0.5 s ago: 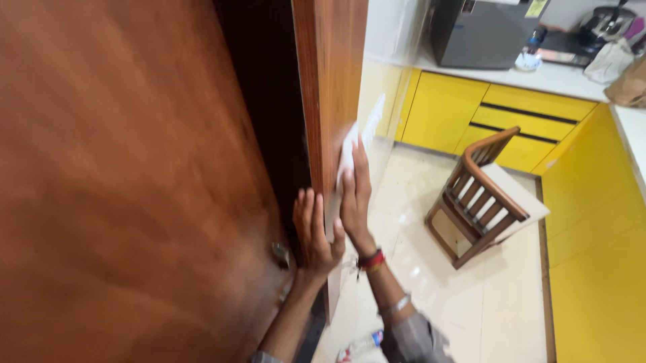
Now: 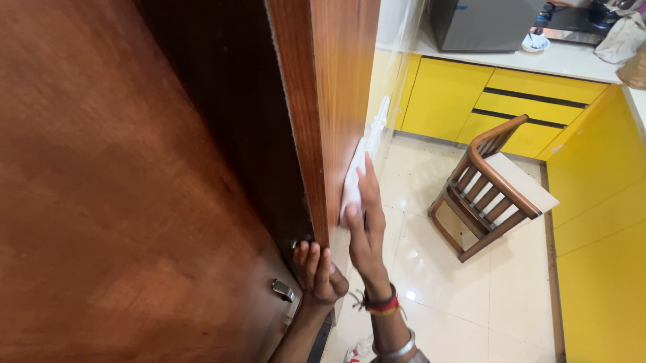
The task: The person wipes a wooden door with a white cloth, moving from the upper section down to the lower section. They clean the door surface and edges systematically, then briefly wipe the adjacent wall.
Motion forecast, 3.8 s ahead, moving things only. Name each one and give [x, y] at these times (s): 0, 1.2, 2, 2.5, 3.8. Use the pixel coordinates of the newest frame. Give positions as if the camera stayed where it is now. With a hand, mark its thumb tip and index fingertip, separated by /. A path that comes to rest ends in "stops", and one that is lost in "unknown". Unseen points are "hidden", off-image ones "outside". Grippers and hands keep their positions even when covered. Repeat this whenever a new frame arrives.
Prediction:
white cloth: [354, 179] [522, 170] [510, 109] [503, 103] outside
left hand: [329, 265]/[325, 247] [456, 215]/[447, 193] [412, 141]/[402, 126] [405, 124]/[398, 109] outside
right hand: [352, 207]/[360, 172] [538, 171]/[533, 157] [524, 104]/[523, 96] [515, 99]/[516, 92] outside

